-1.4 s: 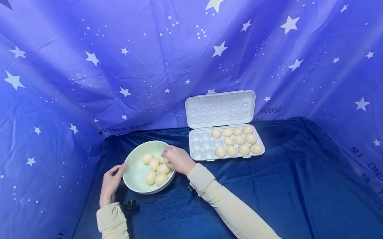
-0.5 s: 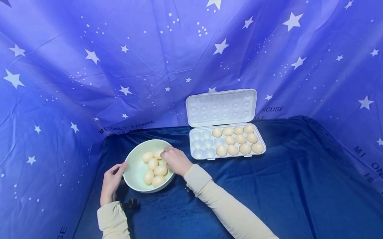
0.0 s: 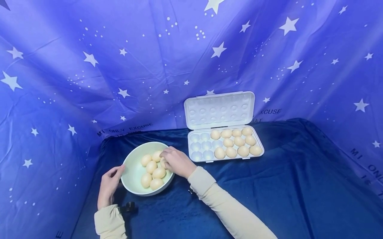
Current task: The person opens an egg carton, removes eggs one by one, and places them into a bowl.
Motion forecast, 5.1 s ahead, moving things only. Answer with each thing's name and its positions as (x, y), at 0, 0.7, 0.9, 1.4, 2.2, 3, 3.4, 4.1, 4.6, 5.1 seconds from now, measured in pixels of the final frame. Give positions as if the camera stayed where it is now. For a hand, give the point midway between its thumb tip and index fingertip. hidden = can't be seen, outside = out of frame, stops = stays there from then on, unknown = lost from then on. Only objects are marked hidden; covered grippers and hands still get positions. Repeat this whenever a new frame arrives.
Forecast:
beige egg: (220, 153) (220, 153) (220, 153) (220, 153) (219, 153) (219, 153) (219, 153) (217, 150) (212, 147) (202, 148)
right hand: (167, 160) (177, 154) (182, 154) (201, 152) (221, 152) (220, 152) (219, 153) (217, 148) (212, 146) (203, 148)

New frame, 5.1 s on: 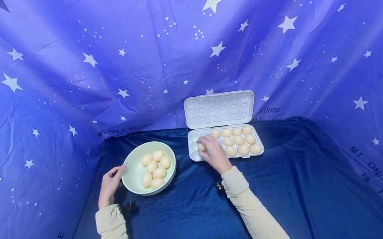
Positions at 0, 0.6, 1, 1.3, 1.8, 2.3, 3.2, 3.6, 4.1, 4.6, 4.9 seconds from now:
beige egg: (202, 147) (185, 151) (176, 156) (174, 157) (171, 158) (167, 160) (166, 163) (165, 165) stops
right hand: (203, 147) (186, 151) (177, 156) (174, 157) (171, 157) (168, 159) (168, 162) (168, 165) (169, 165) (167, 158) (175, 151)

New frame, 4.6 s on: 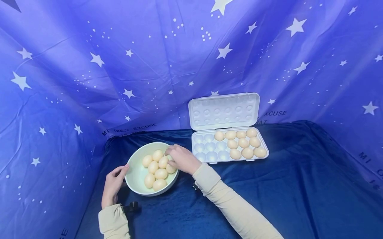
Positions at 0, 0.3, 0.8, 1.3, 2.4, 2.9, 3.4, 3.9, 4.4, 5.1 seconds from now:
beige egg: (219, 136) (219, 136) (219, 136) (219, 136) (218, 134) (218, 135) (218, 135) (218, 135) (212, 135) (189, 141)
right hand: (171, 159) (178, 152) (196, 144) (208, 139) (222, 139) (223, 139) (223, 139) (222, 135) (215, 134) (194, 140)

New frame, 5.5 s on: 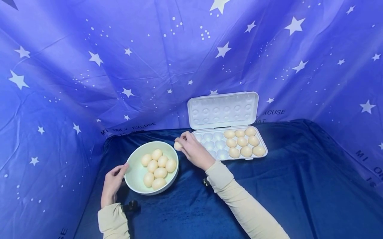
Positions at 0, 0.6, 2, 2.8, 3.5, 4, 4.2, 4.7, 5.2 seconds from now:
beige egg: (178, 145) (172, 151) (169, 164) stops
right hand: (182, 145) (175, 151) (174, 161) (179, 157) (206, 151) (222, 150) (226, 150) (234, 151) (234, 152)

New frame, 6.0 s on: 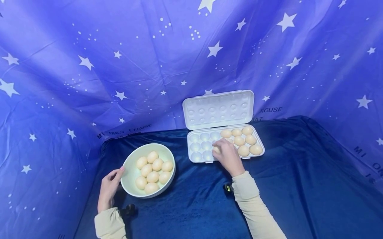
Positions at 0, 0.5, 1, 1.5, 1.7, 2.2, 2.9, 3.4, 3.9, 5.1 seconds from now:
beige egg: (217, 150) (194, 154) (180, 157) (171, 160) (168, 161) (165, 165) (165, 165) (165, 162) stops
right hand: (218, 149) (195, 152) (181, 155) (171, 159) (168, 160) (166, 166) (168, 168) (170, 162) (191, 149) (231, 143)

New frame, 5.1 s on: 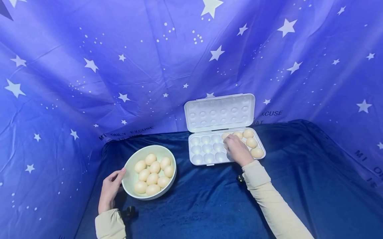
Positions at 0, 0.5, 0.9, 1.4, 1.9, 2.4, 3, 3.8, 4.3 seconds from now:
beige egg: (228, 145) (228, 144) (228, 144) (228, 143) (221, 141) (202, 143) (181, 152) (163, 165) (159, 169)
right hand: (232, 146) (233, 145) (232, 144) (232, 144) (224, 142) (205, 145) (184, 152) (167, 166) (163, 170)

